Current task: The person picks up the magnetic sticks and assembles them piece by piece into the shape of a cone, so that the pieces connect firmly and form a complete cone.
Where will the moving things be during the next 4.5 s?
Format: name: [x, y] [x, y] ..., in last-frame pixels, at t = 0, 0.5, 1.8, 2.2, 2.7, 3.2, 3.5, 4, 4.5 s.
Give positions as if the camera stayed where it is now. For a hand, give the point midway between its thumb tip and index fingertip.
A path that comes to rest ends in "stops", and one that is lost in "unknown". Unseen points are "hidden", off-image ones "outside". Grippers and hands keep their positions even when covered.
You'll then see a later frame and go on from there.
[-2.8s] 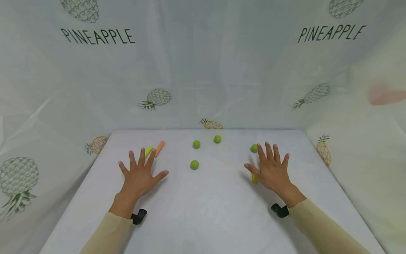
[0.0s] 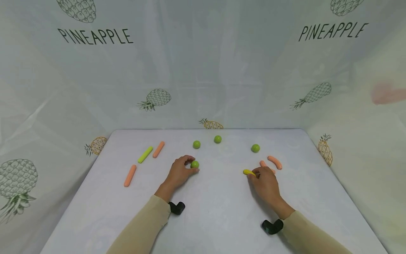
green magnetic ball: [195, 165] [203, 167] [210, 171] [210, 171] [215, 174] [214, 174] [215, 175] stops
yellow curved magnetic stick: [250, 173] [246, 169] [221, 172] [219, 175] [209, 187] [211, 185] [207, 183] [202, 180] [202, 180]
left hand: [197, 166] [206, 169] [213, 173] [212, 173] [214, 175] [213, 189] [210, 187] [204, 184] [204, 184]
right hand: [253, 177] [250, 173] [223, 176] [222, 180] [217, 186] [221, 183] [227, 182] [242, 174] [266, 163]

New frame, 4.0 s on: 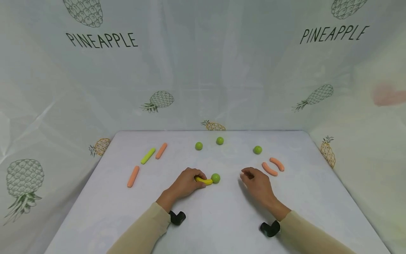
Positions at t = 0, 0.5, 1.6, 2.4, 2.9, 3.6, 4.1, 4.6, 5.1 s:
green magnetic ball: [216, 178] [215, 178] [216, 178] [216, 179] [216, 179] [218, 180] [219, 180] [224, 180] [225, 177]
yellow curved magnetic stick: [204, 181] [204, 181] [205, 181] [205, 182] [206, 182] [207, 182] [207, 183] [214, 184] [217, 184]
pink curved magnetic stick: [269, 169] hidden [262, 169] [259, 166] [255, 165] [226, 168] [223, 168] stops
left hand: [207, 185] [206, 185] [207, 185] [207, 185] [208, 186] [210, 186] [210, 187] [218, 189] [222, 188]
right hand: [245, 175] [268, 164] [265, 167] [259, 168] [257, 163] [227, 166] [225, 167] [226, 167] [227, 170]

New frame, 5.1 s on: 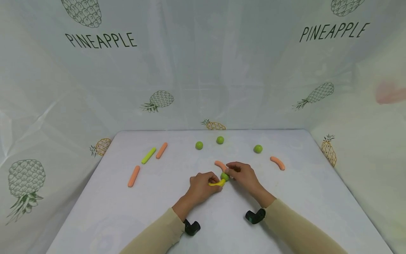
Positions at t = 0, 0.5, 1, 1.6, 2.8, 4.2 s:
green magnetic ball: [199, 145] [199, 145] [199, 145] [199, 145] [201, 149] [208, 162]
left hand: [222, 188] [211, 178] [196, 157] [198, 143] [203, 151] [211, 164]
right hand: [227, 170] [227, 177] stops

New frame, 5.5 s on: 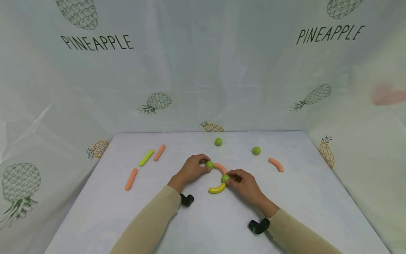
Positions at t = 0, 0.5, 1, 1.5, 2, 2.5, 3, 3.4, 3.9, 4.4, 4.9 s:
green magnetic ball: [225, 179] [225, 179] [225, 179] [224, 179] [221, 182] [220, 183] [217, 184] [212, 186] [210, 184] [194, 180] hidden
yellow curved magnetic stick: [218, 190] [218, 190] [218, 191] [217, 191] [212, 191] [209, 190] [208, 188] [201, 184] [198, 174] [194, 165] [195, 163]
pink curved magnetic stick: [221, 167] [220, 168] [220, 168] [220, 168] [221, 170] [220, 170] [220, 171] [222, 175] [220, 178] [205, 184] [202, 183]
green magnetic ball: [210, 165] [209, 166] [208, 166] [209, 165] [211, 164] [212, 165] [212, 165] [219, 167] [219, 167] [215, 177] [212, 180]
left hand: [212, 167] [211, 167] [211, 167] [211, 167] [212, 165] [209, 172] [212, 194] [204, 189] [215, 188] [199, 185] [206, 186]
right hand: [227, 180] [227, 180] [226, 181] [226, 181] [225, 183] [222, 185] [221, 185] [217, 189] [222, 185] [230, 181] [234, 179]

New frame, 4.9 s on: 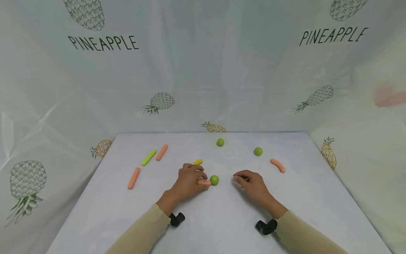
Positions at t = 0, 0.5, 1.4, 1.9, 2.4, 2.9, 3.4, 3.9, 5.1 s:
yellow curved magnetic stick: [197, 162] [198, 162] [199, 163] [200, 163] [200, 163] [201, 164] [202, 164] [203, 164] [204, 169]
pink curved magnetic stick: [204, 183] [206, 182] [206, 184] [206, 184] [207, 185] [208, 185] [209, 185] [211, 186] [215, 190]
green magnetic ball: [214, 180] [215, 180] [215, 181] [215, 181] [216, 183] [216, 183] [218, 183] [219, 183] [223, 186]
pink curved magnetic stick: [278, 164] [278, 164] [274, 164] [272, 165] [273, 165] [275, 165] [256, 167] [231, 172] [222, 172]
left hand: [208, 186] [210, 186] [210, 187] [209, 187] [210, 188] [211, 188] [213, 189] [214, 189] [218, 193]
right hand: [236, 179] [255, 169] [280, 164] [274, 166] [273, 166] [277, 162] [259, 163] [234, 169] [226, 173]

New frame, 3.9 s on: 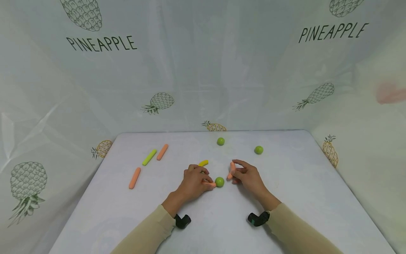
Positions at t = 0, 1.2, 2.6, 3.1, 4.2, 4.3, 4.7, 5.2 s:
yellow curved magnetic stick: [203, 163] [203, 168] [201, 172] [202, 170] [201, 171] [201, 171] [204, 173] [204, 173]
green magnetic ball: [219, 182] [223, 185] [224, 184] [224, 185] [224, 184] [224, 184] [224, 185] [230, 186]
pink curved magnetic stick: [232, 171] [222, 171] stops
left hand: [214, 188] [219, 192] [207, 176] [205, 170] [205, 173] [205, 172] [203, 161] [211, 144]
right hand: [234, 168] [226, 172] [227, 174] [227, 174] [224, 185] [224, 187] [225, 187] [230, 188]

